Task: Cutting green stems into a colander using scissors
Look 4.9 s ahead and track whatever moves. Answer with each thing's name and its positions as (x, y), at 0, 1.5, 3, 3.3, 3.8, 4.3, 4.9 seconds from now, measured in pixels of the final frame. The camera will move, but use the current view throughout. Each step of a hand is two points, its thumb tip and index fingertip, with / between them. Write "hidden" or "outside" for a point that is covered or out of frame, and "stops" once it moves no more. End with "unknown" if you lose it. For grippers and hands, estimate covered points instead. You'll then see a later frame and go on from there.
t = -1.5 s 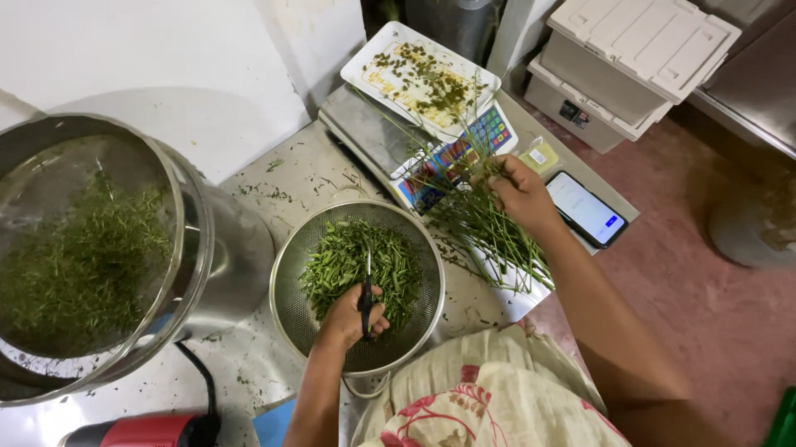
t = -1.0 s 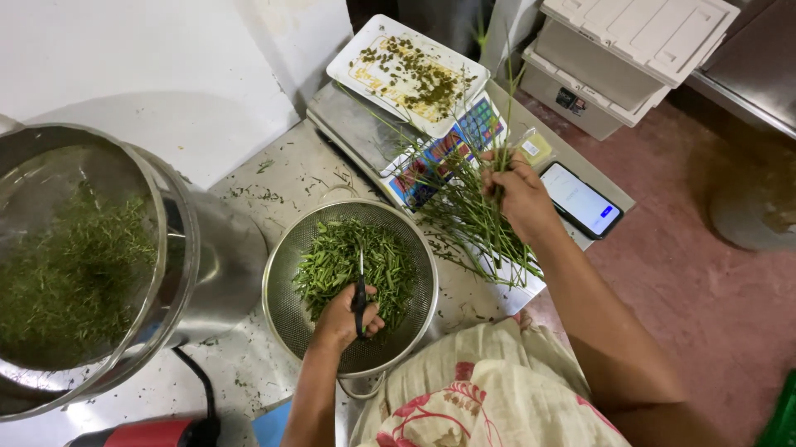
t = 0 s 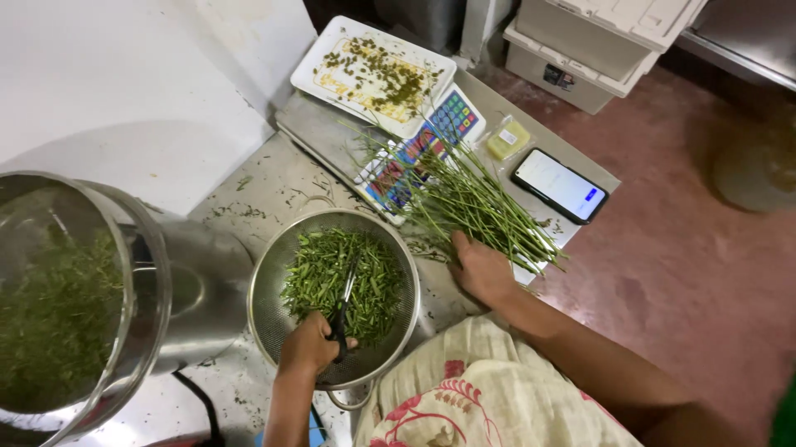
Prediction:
black and green scissors: (341, 317) (349, 262) (347, 300) (347, 300) (349, 302) (333, 309) (435, 343)
bunch of long green stems: (450, 226) (451, 271) (427, 263) (441, 249) (478, 216) (533, 214) (551, 224)
left hand: (356, 342)/(328, 337) (386, 292)/(386, 285) (438, 309)/(427, 312) (399, 300)/(397, 306) (360, 330)/(336, 304) (360, 342)/(332, 311) (470, 369)/(449, 321)
right hand: (458, 266)/(460, 247) (444, 287)/(443, 279) (428, 287)/(420, 288) (434, 280)/(436, 274) (446, 257)/(450, 252) (479, 249)/(487, 245) (485, 247)/(495, 246)

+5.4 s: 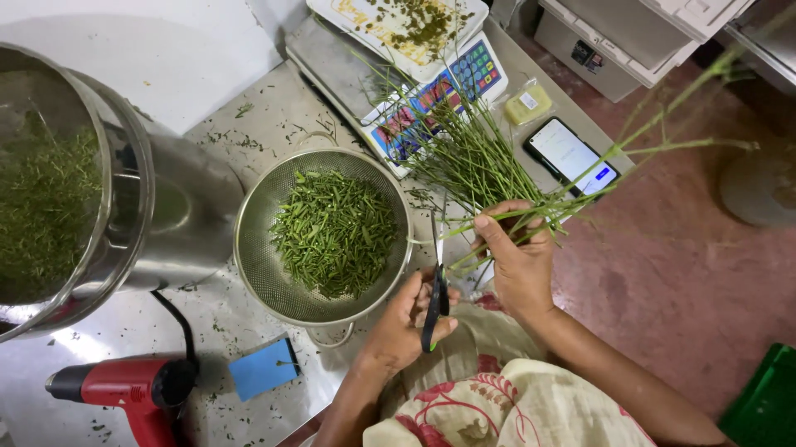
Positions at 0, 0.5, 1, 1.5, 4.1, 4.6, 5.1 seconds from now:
black and green scissors: (438, 283) (452, 269) (442, 256) (446, 264) hidden (374, 329) hidden
bunch of long green stems: (566, 199) (582, 189) (567, 183) (558, 196) (507, 151) (532, 124) (509, 134)
left hand: (456, 322)/(448, 278) (465, 309)/(460, 269) (459, 301)/(457, 264) (466, 312)/(466, 284) unknown
right hand: (480, 216)/(490, 221) (481, 219)/(486, 224) (467, 223)/(472, 227) (468, 236)/(477, 235) (496, 185)/(523, 173) (518, 158)/(536, 154) (498, 171)/(515, 159)

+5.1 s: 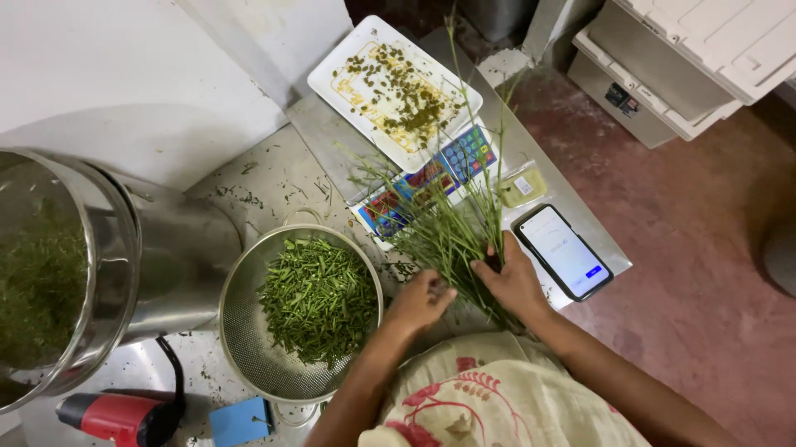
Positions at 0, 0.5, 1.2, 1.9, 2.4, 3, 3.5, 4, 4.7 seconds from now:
bunch of long green stems: (490, 230) (521, 220) (464, 226) (491, 218) (405, 263) (408, 267) (393, 270) (397, 269) (374, 282)
left hand: (456, 295)/(440, 284) (442, 278)/(441, 283) (469, 235)/(432, 232) (430, 274)/(420, 251) (408, 303)/(410, 276) (422, 341)/(419, 309) (428, 339)/(425, 321) (427, 329)/(420, 295) (309, 331)/(378, 310)
right hand: (475, 266)/(494, 256) (492, 244)/(511, 239) (457, 242)/(461, 220) (472, 246)/(471, 245) (426, 295)/(412, 274) (417, 318)/(412, 287) (384, 323)/(356, 294) (370, 304)/(361, 283) (350, 322)/(353, 336)

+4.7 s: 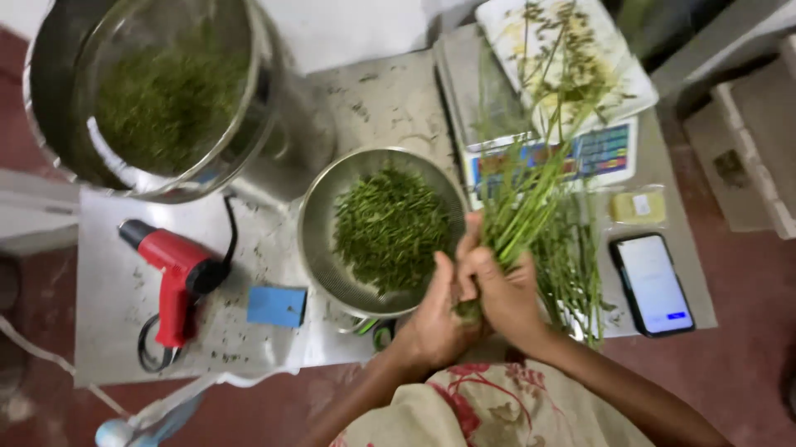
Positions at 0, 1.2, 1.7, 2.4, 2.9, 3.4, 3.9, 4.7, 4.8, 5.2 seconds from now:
black and green scissors: (371, 328) (371, 328) (371, 328) (356, 344) (282, 396) (363, 269) (371, 258) (366, 259) (369, 260) (390, 259)
bunch of long green stems: (516, 223) (389, 233) (484, 267) (503, 259) (499, 261) (518, 261) (501, 267) (511, 265) (514, 258) (496, 274)
left hand: (429, 244)/(500, 253) (403, 230)/(412, 249) (333, 338)/(331, 351) (353, 364)/(350, 342) (301, 412)/(286, 420) (372, 296)/(377, 296) (377, 275)/(382, 276) (375, 279)/(379, 284) (375, 287)/(384, 283) (397, 282)/(402, 284)
right hand: (478, 252)/(470, 267) (421, 279)/(416, 259) (515, 302)/(524, 267) (531, 289)/(541, 258) (522, 293)/(527, 253) (547, 299)/(543, 253) (519, 299)/(515, 260) (536, 295)/(532, 255) (544, 292)/(541, 253) (514, 301)/(511, 261)

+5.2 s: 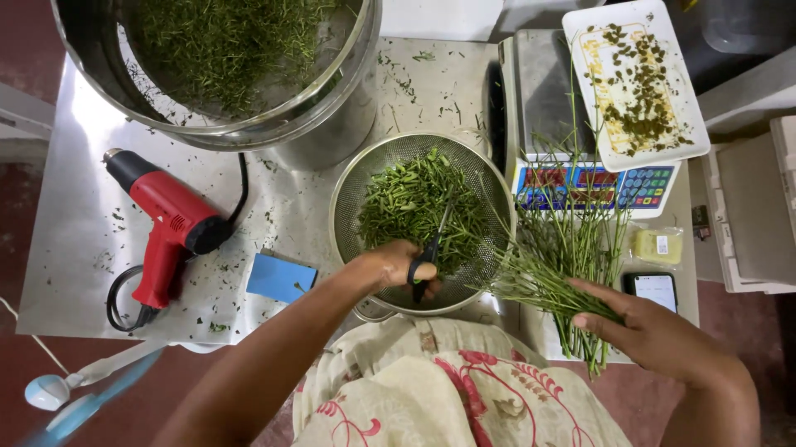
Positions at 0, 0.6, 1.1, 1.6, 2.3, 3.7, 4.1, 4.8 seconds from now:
black and green scissors: (430, 251) (410, 256) (426, 250) (431, 254) (421, 252) (433, 254) (433, 253) (418, 240)
bunch of long green stems: (553, 288) (589, 261) (527, 274) (520, 275) (536, 277) (524, 254) (518, 270) (539, 270)
left hand: (436, 276)/(437, 278) (409, 289)/(420, 285) (427, 282)/(424, 279) (437, 275)/(438, 281) (434, 271)/(427, 280) (434, 280)/(436, 279) (441, 277)/(440, 273) (429, 267)/(433, 268)
right hand: (577, 319)/(565, 277) (614, 296)/(618, 259) (560, 308)/(552, 269) (545, 303)/(534, 268) (561, 298)/(549, 266) (545, 278)/(539, 242) (542, 291)/(531, 258) (562, 291)/(555, 256)

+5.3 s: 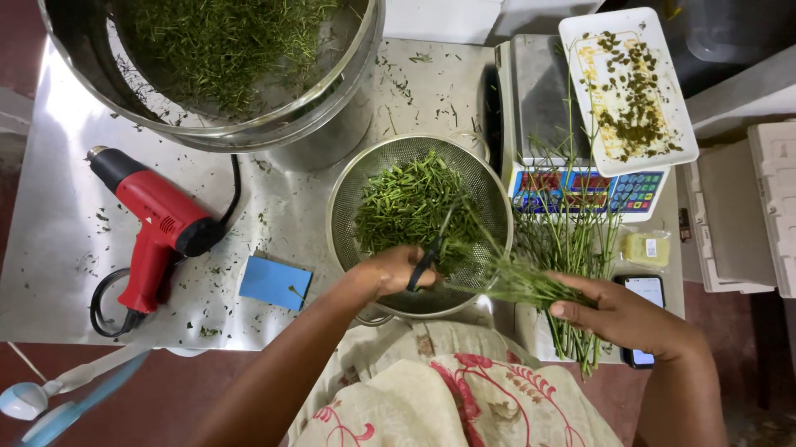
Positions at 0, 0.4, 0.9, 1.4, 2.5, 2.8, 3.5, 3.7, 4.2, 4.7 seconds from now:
black and green scissors: (430, 253) (430, 254) (422, 252) (433, 253) (429, 267) (426, 266) (429, 267) (428, 261) (412, 248) (430, 266)
bunch of long green stems: (525, 283) (515, 290) (519, 285) (514, 288) (496, 265) (493, 261) (493, 257) (490, 261) (512, 235) (495, 247)
left hand: (431, 281)/(432, 274) (436, 279)/(436, 279) (433, 277)/(426, 276) (436, 276)/(438, 283) (435, 294)/(427, 291) (433, 283)/(434, 294) (438, 277)/(439, 288) (434, 275)/(437, 284) (423, 269)/(421, 278) (438, 286)/(431, 284)
right hand: (554, 306)/(542, 269) (542, 313)/(528, 278) (546, 306)/(535, 275) (539, 306)/(529, 274) (519, 288)/(514, 257) (517, 282)/(509, 253) (520, 275)/(510, 248) (517, 278)/(509, 253) (538, 256)/(529, 228) (518, 268)/(517, 241)

